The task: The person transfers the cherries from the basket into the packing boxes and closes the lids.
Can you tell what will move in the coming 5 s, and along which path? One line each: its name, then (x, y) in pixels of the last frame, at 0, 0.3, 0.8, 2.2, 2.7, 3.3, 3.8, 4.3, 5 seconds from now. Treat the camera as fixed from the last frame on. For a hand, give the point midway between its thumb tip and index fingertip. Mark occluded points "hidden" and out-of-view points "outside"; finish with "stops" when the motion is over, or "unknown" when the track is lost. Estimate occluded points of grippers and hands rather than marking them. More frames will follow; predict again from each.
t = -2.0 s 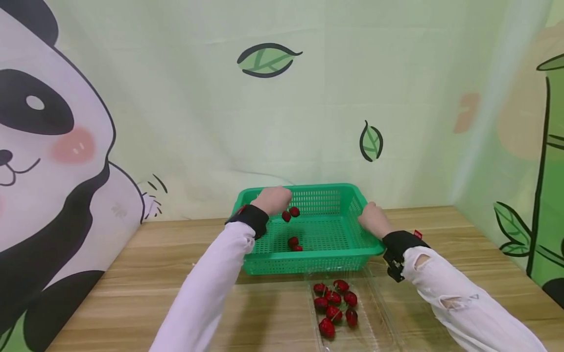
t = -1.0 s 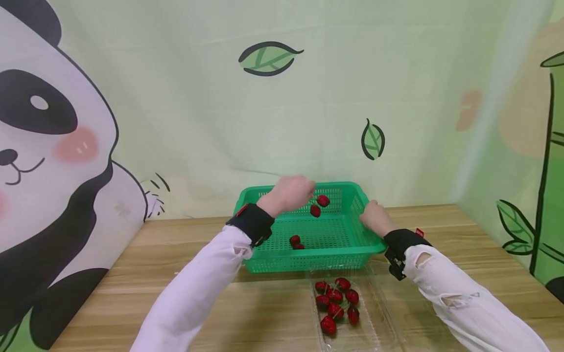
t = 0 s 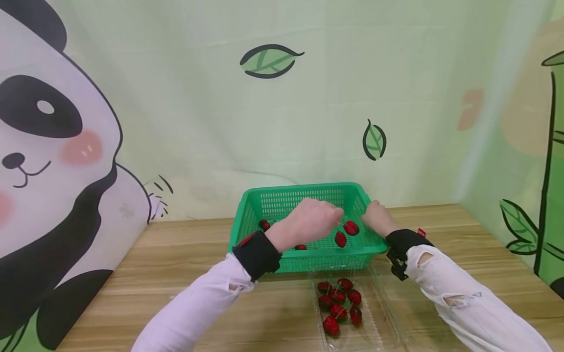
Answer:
pair of red cherries: (346, 233) (352, 240) (363, 265) (362, 298) (363, 299) (361, 293) stops
left hand: (325, 219) (331, 227) (342, 247) (344, 277) (347, 288) (342, 254) (297, 218) (286, 238) (285, 244)

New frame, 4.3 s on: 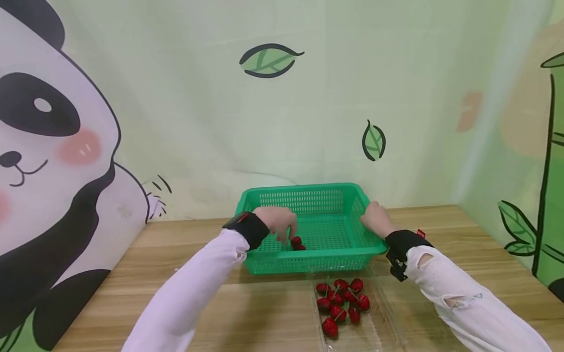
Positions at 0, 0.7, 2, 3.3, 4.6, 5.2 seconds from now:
pair of red cherries: (298, 244) (298, 244) hidden (297, 235) (335, 221) (342, 245)
left hand: (285, 238) (284, 244) (300, 237) (297, 226) (330, 221) (339, 244)

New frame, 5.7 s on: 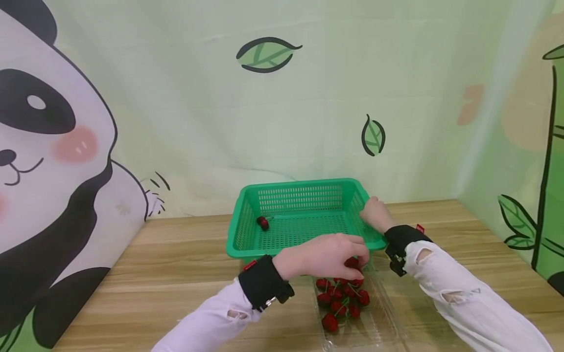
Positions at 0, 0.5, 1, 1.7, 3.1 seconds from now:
pair of red cherries: (354, 269) (366, 293) (367, 311) hidden (360, 325)
left hand: (352, 266) (362, 291) (357, 306) (357, 317) (301, 206)

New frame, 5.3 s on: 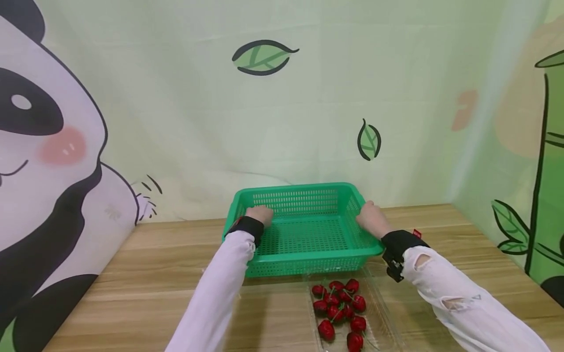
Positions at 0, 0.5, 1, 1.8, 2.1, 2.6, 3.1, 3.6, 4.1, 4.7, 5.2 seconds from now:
pair of red cherries: hidden hidden hidden (276, 213) (281, 207) (299, 203) (327, 241) (346, 309) (341, 335) (337, 344) (337, 348)
left hand: (266, 218) (265, 220) (269, 216) (279, 197) (282, 193) (299, 193) (325, 229) (345, 287) (346, 316) (339, 314) (309, 253)

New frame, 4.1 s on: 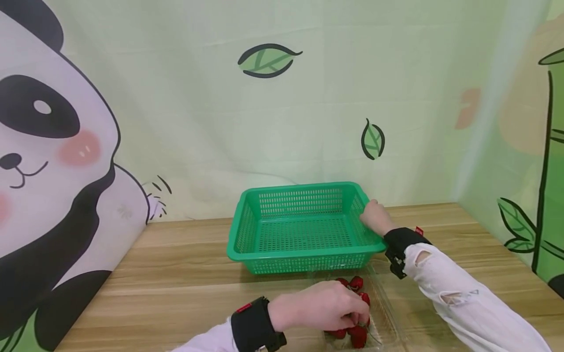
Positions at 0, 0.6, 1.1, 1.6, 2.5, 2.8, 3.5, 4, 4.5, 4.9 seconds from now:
pair of red cherries: (345, 330) (342, 340) (341, 343) (341, 343) (341, 343) (341, 343) (341, 343) hidden hidden hidden
green plastic basket: (307, 228) (307, 228) (307, 228) (296, 228) (210, 235) (186, 236) (178, 239) stops
clear plastic clamshell box: (355, 313) (355, 313) (355, 313) (355, 313) (355, 313) (355, 313) (355, 313) (354, 309) (339, 292) (334, 288)
left hand: (350, 311) (343, 310) (314, 251) (288, 255) (211, 261) (192, 254) (194, 242) (262, 263) (285, 276) (287, 285)
right hand: (360, 208) (360, 208) (359, 209) (342, 212) (355, 229) (357, 236) (357, 264) (335, 261) (306, 255) (301, 254)

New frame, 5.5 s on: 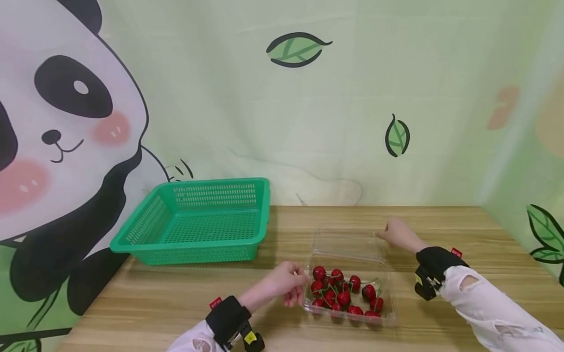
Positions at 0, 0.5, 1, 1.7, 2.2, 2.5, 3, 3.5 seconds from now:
clear plastic clamshell box: (349, 281) (343, 273) (335, 256) (334, 256) (334, 257) (334, 257) (335, 257) hidden
left hand: (304, 274) (301, 268) (295, 253) (287, 238) (296, 256) (298, 267) (297, 268) unknown
right hand: (370, 233) (364, 222) (360, 214) (362, 235) (363, 244) stops

